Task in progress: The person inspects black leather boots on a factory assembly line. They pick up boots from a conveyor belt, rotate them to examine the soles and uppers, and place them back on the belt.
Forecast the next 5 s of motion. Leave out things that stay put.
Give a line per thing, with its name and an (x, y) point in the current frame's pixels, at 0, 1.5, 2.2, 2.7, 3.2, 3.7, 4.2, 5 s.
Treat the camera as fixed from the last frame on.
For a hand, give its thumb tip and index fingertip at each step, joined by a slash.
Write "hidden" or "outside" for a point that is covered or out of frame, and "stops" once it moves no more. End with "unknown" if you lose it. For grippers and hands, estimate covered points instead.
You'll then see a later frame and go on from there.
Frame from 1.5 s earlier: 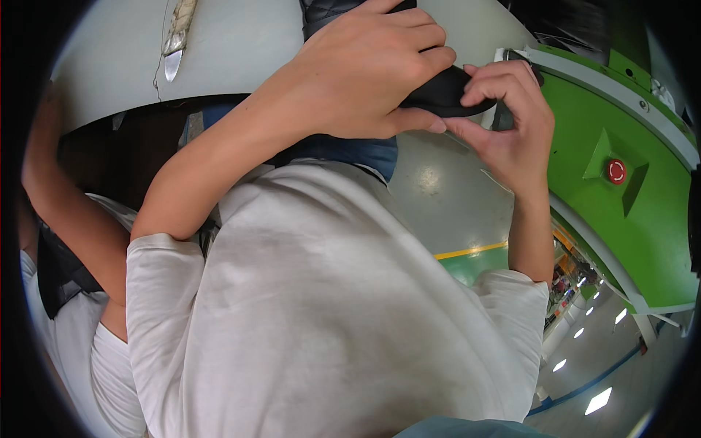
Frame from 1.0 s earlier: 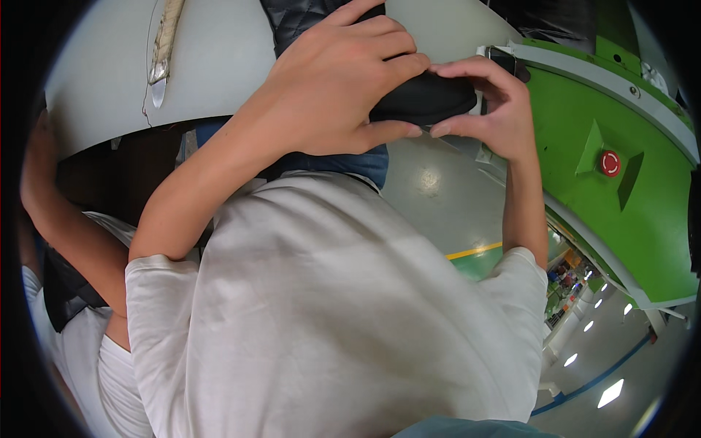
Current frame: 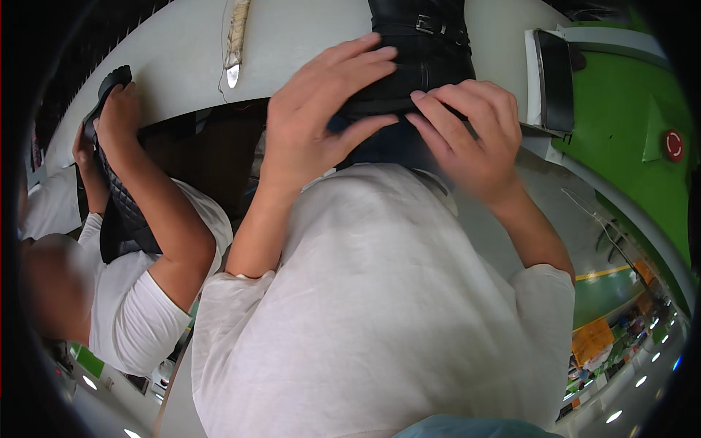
black quilted leather boot with buckles: (419, 38) (467, 28) (411, 11) (294, 103) (527, 10) (471, 123) (536, 90) (518, 23)
left hand: (389, 116)/(387, 65) (392, 140)/(350, 48) (441, 132)/(402, 4) (417, 127)/(368, 32) (382, 47)/outside unknown
right hand: (419, 117)/(419, 97) (461, 95)/(503, 16) (436, 139)/outside (469, 182)/(492, 79) (486, 118)/(487, 64) (391, 115)/(456, 21) (441, 98)/(465, 33) (524, 65)/(419, 19)

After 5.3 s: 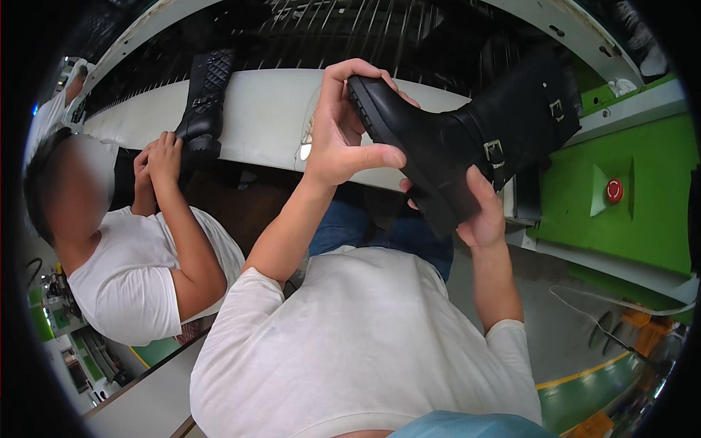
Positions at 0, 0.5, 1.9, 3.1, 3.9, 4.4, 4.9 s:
black quilted leather boot with buckles: (476, 142) (500, 100) outside outside stops
black rubber boot sole: hidden hidden outside outside (561, 24) (399, 135) (399, 137)
left hand: (406, 166)/(374, 65) (444, 207)/(385, 95) (258, 21)/outside unknown
right hand: (478, 164)/(423, 144) (404, 154)/(423, 117) (411, 89)/(514, 1) unknown

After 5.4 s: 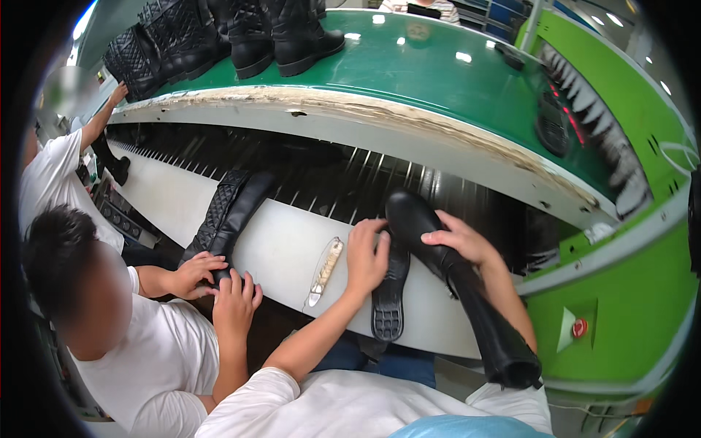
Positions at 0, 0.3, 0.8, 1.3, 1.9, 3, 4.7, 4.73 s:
black rubber boot sole: (390, 285) (388, 290) (388, 290) (385, 287) (414, 297) (417, 263) (449, 263) (450, 265)
black quilted leather boot with buckles: (460, 274) (442, 338) (442, 351) (473, 348) (449, 364) (416, 381) (452, 371) (454, 374)
left hand: (387, 237)/(382, 220) (481, 260)/(480, 236) (490, 289)/(489, 262) (393, 232)/(377, 212) (417, 239)/(421, 214) (427, 304)/(431, 258) (214, 426)/(157, 122) (176, 430)/(146, 109)
right hand: (424, 238)/(419, 220) (446, 300)/(445, 274) (469, 310)/(455, 277) (473, 269)/(427, 279) (473, 299)/(420, 300) (446, 341)/(400, 322) (456, 330)/(490, 322) (457, 331)/(491, 323)

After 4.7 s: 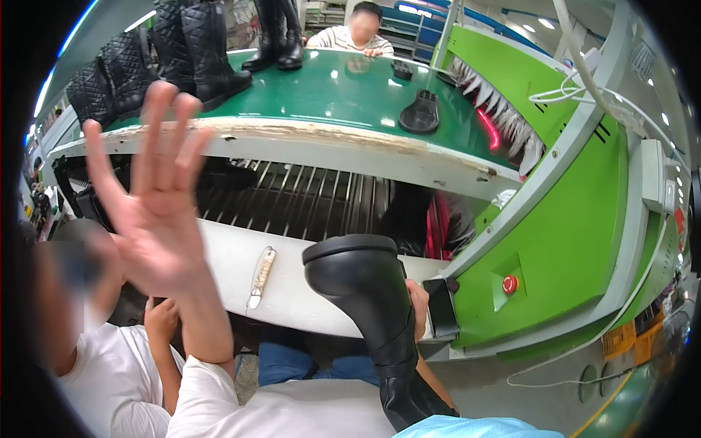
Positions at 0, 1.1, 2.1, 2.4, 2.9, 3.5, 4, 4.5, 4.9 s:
black rubber boot sole: (353, 242) (347, 270) (343, 274) (341, 278) (332, 302) (336, 355) (346, 339) (349, 337) (355, 335)
black quilted leather boot with buckles: (389, 345) (390, 337) (387, 345) (387, 343) (396, 347) (370, 277) (346, 285) stops
left hand: (118, 259)/(128, 119) (322, 312)/(321, 266) (324, 321)/(320, 271) (318, 319)/(318, 272) (307, 319)/(308, 297) (298, 348)/(292, 315) (325, 348)/(310, 326) (334, 346)/(331, 316) (336, 342)/(332, 320)
right hand: (381, 306)/(406, 287) (404, 302)/(400, 293) (399, 309)/(397, 297) (394, 309)/(389, 296) (388, 320)/(378, 298) (385, 305)/(386, 315) (358, 333)/(360, 306) (347, 343)/(343, 332) (344, 340)/(348, 302)

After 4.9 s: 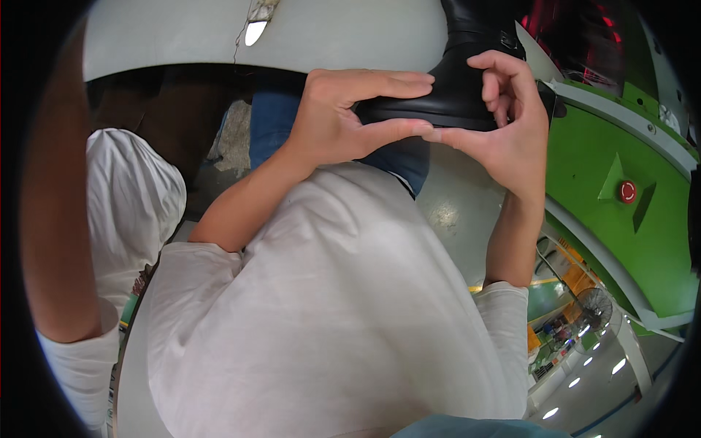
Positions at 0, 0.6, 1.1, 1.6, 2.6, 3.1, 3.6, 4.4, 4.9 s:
black rubber boot sole: (444, 122) (462, 123) (462, 130) (568, 228) (598, 149) (600, 138) (608, 141) (545, 123) (473, 144)
black quilted leather boot with buckles: (479, 44) (493, 54) (500, 46) (625, 43) (586, 115) (592, 96) (595, 97) outside (465, 29)
left hand: (416, 128)/(424, 89) (449, 132)/(450, 95) (429, 133)/(430, 103) (552, 254)/(623, 272) (571, 159)/(626, 120) (567, 137)/(613, 79) (570, 144)/(613, 82) (618, 78)/(585, 23) (436, 122)/(463, 46)
right hand: (432, 131)/(468, 73) (461, 133)/(489, 114) (515, 76)/(522, 62) (583, 185)/(627, 142) (607, 139)/(592, 96) (621, 136)/(606, 91) (628, 139)/(615, 100) (527, 145)/(562, 67) (467, 127)/(506, 101)

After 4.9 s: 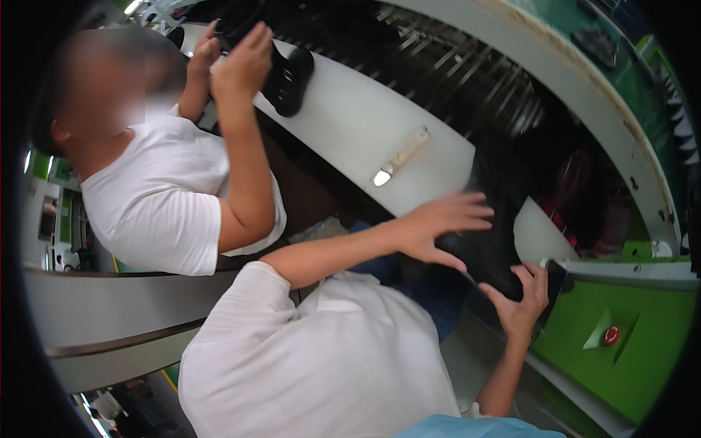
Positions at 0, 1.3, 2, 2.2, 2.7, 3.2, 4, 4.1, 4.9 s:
black rubber boot sole: (482, 293) (482, 273) (483, 266) (485, 278) (479, 282) (458, 254) (448, 263) (448, 261) (460, 275)
black quilted leather boot with buckles: (495, 214) (483, 231) (493, 218) (485, 211) (482, 204) (518, 243) (502, 234) (503, 233) (502, 239)
left hand: (460, 270)/(487, 223) (473, 262)/(503, 228) (473, 260)/(495, 231) (479, 272)/(508, 247) (474, 278)/(509, 254) (456, 267)/(461, 188) (432, 267)/(457, 231) (432, 265)/(456, 232) (457, 279)/(473, 251)
right hand: (485, 286)/(513, 267) (486, 278)/(504, 273) (484, 269)/(519, 252) (488, 285)/(520, 263) (493, 297)/(519, 272) (481, 290)/(542, 234) (451, 271)/(466, 268) (450, 275)/(468, 270) (459, 298)/(484, 283)

